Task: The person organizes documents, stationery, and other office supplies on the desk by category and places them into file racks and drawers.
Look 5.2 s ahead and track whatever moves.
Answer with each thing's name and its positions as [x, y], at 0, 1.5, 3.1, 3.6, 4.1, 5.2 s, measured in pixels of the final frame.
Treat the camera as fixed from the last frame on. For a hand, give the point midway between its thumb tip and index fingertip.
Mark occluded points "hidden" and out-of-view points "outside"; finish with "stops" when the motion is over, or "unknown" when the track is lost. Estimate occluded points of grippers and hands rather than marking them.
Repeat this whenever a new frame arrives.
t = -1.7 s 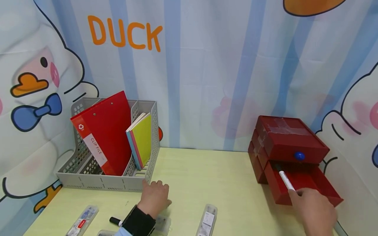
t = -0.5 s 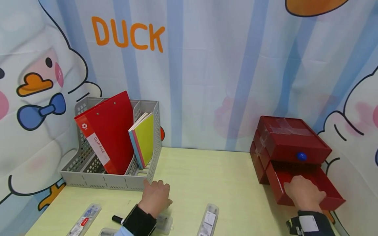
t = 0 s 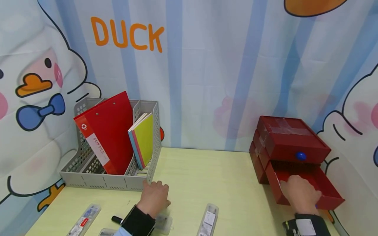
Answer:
left hand: [169, 193] [165, 195] [160, 197] stops
right hand: [277, 182] [238, 187] unknown

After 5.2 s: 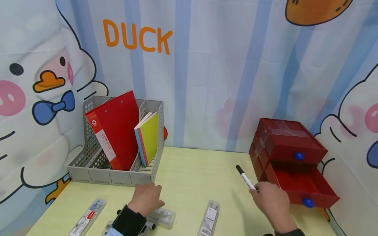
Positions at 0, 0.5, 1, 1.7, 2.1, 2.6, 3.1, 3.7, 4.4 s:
white marker with black cap: [247, 180] [285, 175] [285, 173] hidden hidden [298, 181] stops
white marker with black cap: [148, 225] [148, 225] [148, 225] [148, 225] [148, 225] [148, 225] [148, 225] [148, 225] [150, 211]
left hand: [163, 193] [164, 193] [163, 194] [161, 192] [155, 187] [143, 185] [133, 195] unknown
right hand: [247, 188] [279, 183] [280, 179] [276, 180] [271, 177] [247, 180] [232, 195] [228, 199] [225, 205]

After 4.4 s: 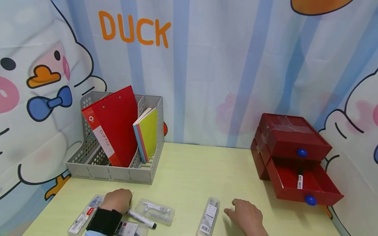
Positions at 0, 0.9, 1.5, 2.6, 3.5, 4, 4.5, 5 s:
white marker with black cap: [139, 218] [161, 209] [184, 205] [206, 199] [254, 179] [277, 175] [289, 171] [286, 172]
left hand: [133, 198] [152, 198] [174, 195] [170, 188] [161, 191] [160, 191] stops
right hand: [226, 202] [223, 202] [205, 204] [213, 204] [252, 189] [274, 183] [286, 179] [283, 177]

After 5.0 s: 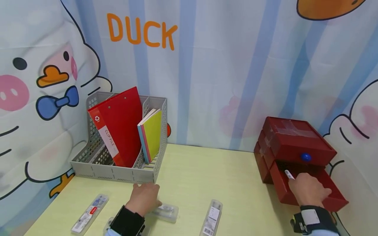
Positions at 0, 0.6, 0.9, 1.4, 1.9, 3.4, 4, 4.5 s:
red drawer with blue knob: [308, 186] [308, 186] [308, 186] [308, 186] [309, 187] [299, 172] [294, 167] [296, 169]
right hand: [287, 181] [285, 182] [285, 180] [299, 188] [304, 203] [291, 175] [287, 172] [281, 182]

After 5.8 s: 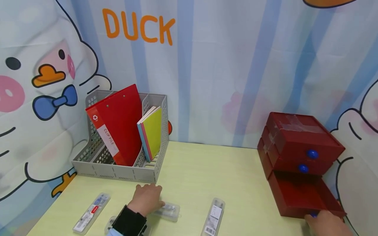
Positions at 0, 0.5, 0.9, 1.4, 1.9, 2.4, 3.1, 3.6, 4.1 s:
clear plastic compass case: [165, 210] [165, 210] [165, 210] [164, 210] [167, 209] [182, 209] [195, 213] [199, 214] [227, 202]
left hand: [164, 194] [161, 195] [157, 196] [156, 200] [160, 198] [172, 197] [188, 207] [185, 203] [178, 199]

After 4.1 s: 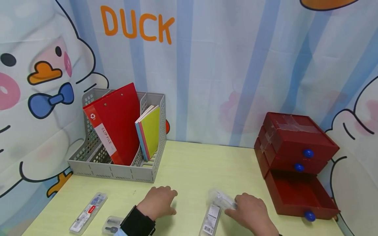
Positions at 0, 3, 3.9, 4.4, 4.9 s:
clear plastic compass case: [225, 201] [279, 187] stops
left hand: [176, 199] [174, 200] [179, 204] [187, 210] [184, 208]
right hand: [227, 203] [277, 189] [252, 180] [234, 188] [215, 202]

